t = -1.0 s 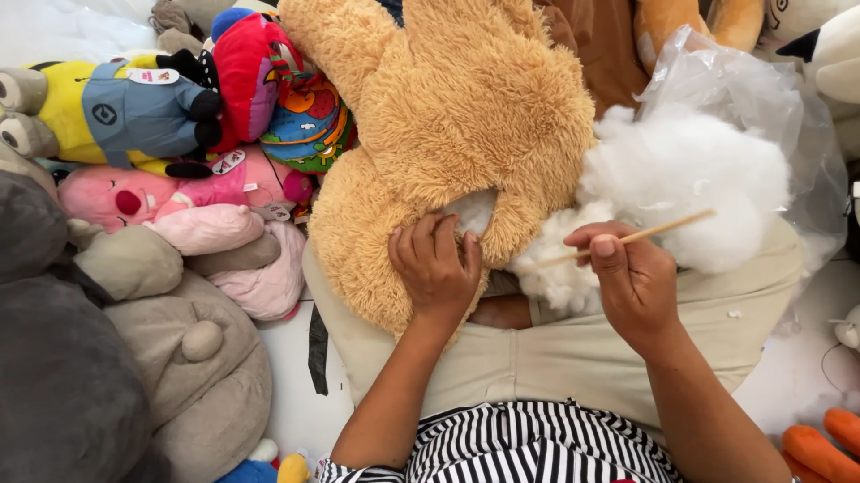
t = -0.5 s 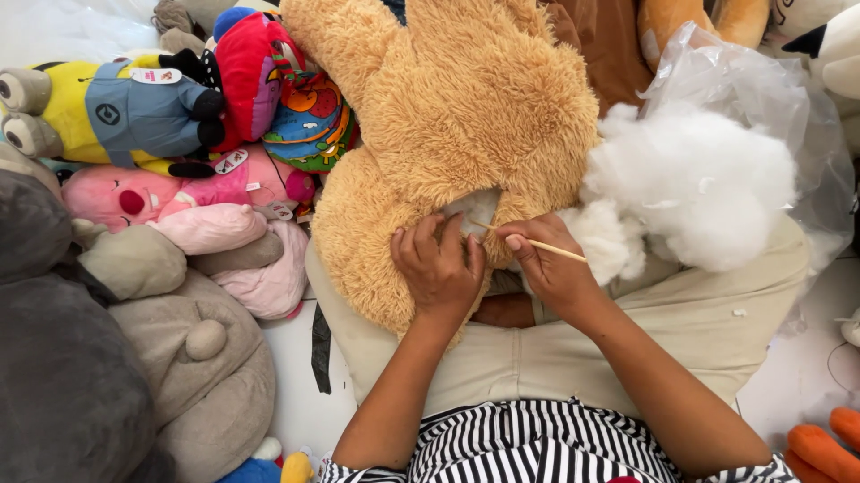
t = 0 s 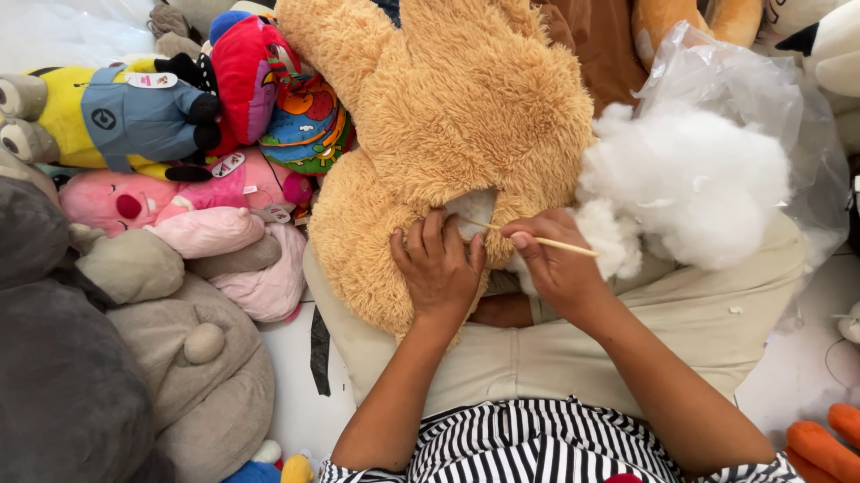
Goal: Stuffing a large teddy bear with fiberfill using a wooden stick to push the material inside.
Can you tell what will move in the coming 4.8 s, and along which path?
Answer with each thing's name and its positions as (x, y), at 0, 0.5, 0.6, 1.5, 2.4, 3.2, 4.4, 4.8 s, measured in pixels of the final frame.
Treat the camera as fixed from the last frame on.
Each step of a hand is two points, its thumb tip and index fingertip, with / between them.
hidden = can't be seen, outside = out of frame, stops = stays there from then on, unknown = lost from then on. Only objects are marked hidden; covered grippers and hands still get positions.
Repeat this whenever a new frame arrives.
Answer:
thin wooden stick: (517, 236) (535, 230) (510, 236) (505, 240) (504, 228) (689, 223) (600, 283) (624, 291)
left hand: (479, 237)/(454, 222) (480, 233)/(453, 227) (480, 233)/(454, 222) (475, 235)/(456, 214) (470, 236)/(456, 229) (480, 241)/(468, 218) (547, 275)/(538, 260) (559, 288)/(549, 253)
right hand: (518, 234)/(504, 228) (532, 231)/(515, 224) (512, 236)/(497, 232) (505, 240)/(490, 233) (498, 231)/(491, 223) (693, 212)/(642, 233) (579, 290)/(579, 255) (591, 278)/(590, 265)

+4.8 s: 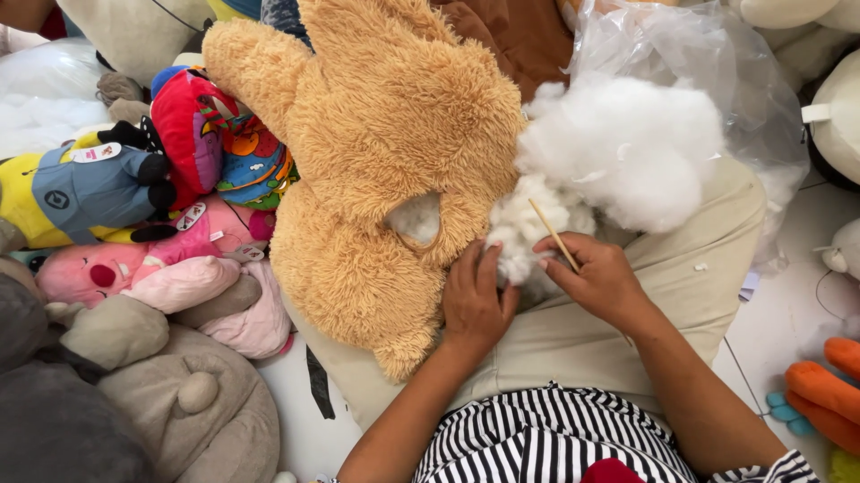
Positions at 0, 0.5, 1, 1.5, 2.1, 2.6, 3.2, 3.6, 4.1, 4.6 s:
thin wooden stick: (578, 270) (588, 267) (583, 259) (528, 267) (507, 260) (494, 252) (489, 251) (504, 236) (487, 238) (445, 240)
small tuft of white fiberfill: hidden (547, 256) (537, 248) (490, 260) (459, 255) (444, 251) (442, 251) hidden hidden hidden
left hand: (512, 279)/(496, 247) (550, 258)/(545, 234) (556, 293)/(538, 259) (483, 266)/(482, 264) (449, 262)/(447, 257) (428, 258)/(429, 260) (432, 256)/(433, 253) (410, 229)/(393, 222) (404, 232)/(391, 223) (404, 231)/(399, 230)
right hand: (545, 263)/(540, 250) (556, 256)/(551, 248) (548, 251)/(545, 232) (496, 265)/(485, 250) (471, 244)/(464, 240) (457, 239)/(455, 236) (449, 240)/(450, 235) (492, 215)/(464, 233) (466, 233)/(452, 220) (436, 249)/(429, 234)

